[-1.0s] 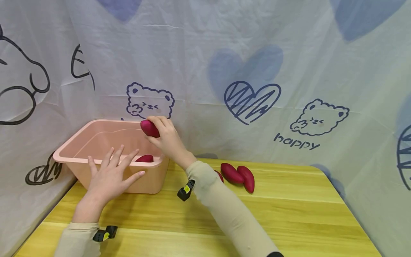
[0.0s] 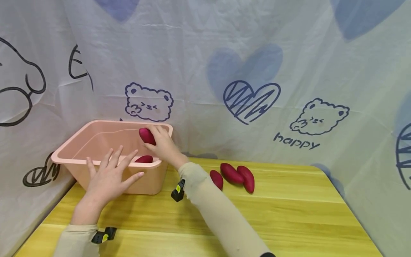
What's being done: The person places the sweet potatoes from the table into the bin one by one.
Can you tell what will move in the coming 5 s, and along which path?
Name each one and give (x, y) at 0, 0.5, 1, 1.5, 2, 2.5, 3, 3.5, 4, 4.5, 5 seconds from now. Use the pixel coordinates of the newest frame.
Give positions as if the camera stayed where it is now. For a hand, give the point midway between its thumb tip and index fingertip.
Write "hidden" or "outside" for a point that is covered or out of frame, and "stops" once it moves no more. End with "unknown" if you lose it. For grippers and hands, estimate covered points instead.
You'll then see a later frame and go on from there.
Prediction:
plump purple sweet potato: (148, 136) (148, 137) (148, 156) stops
right hand: (147, 134) (147, 135) (147, 134) (147, 134) (151, 136) (157, 141) (171, 147) (186, 153) (194, 160) (202, 169) (204, 173)

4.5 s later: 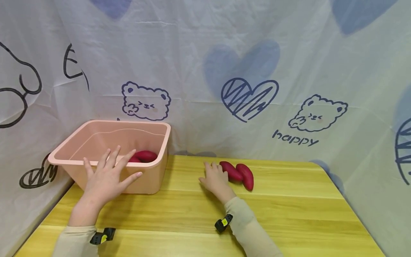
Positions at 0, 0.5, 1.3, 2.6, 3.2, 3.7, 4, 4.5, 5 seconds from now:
small purple sweet potato: hidden hidden (207, 171) (195, 155) (185, 145) (176, 138) (169, 133) (155, 129) (146, 126)
right hand: (200, 168) (203, 172) (202, 169) (192, 153) (183, 143) (175, 136) (169, 132) (155, 128) (146, 124)

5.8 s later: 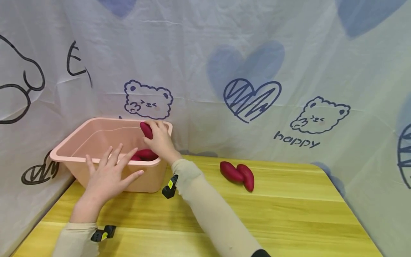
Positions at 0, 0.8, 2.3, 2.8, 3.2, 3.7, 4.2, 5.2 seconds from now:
right hand: (147, 129) (147, 129) (158, 136) (168, 142) (181, 149) (197, 152) (205, 157) (216, 165)

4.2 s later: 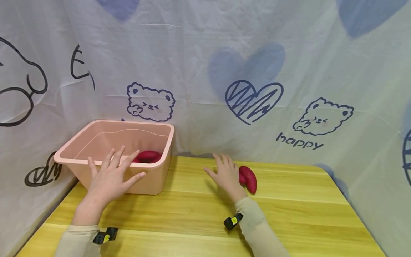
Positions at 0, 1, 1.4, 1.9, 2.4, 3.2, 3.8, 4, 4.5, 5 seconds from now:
tapered purple sweet potato: (241, 178) (231, 173) (231, 173) (230, 171) (228, 167) (219, 165) (211, 160) (209, 157) (201, 151) (190, 142)
right hand: (207, 159) (218, 167) (219, 167) (218, 164) (217, 161) (208, 160) (201, 155) (198, 153) (190, 146) (179, 138)

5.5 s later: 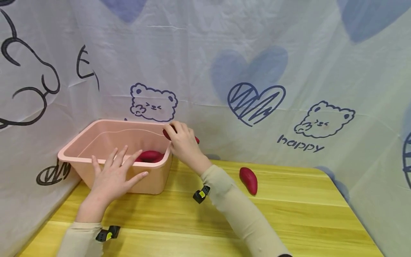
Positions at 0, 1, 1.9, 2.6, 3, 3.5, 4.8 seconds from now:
tapered purple sweet potato: (180, 136) (158, 132) (153, 135) (152, 134) (150, 158) stops
right hand: (168, 133) (147, 133) (144, 135) (143, 133) (144, 132) (147, 133) (172, 143)

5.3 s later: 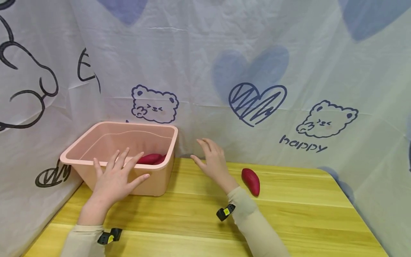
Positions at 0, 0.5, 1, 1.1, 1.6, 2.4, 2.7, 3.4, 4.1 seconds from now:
curved purple sweet potato: (251, 181) (251, 181) (251, 181) (251, 181) (251, 181) (249, 179) (248, 178) (242, 176) (233, 169)
right hand: (193, 147) (212, 153) (226, 160) (228, 161) (235, 167) (241, 172) (241, 172) (236, 169) (226, 163)

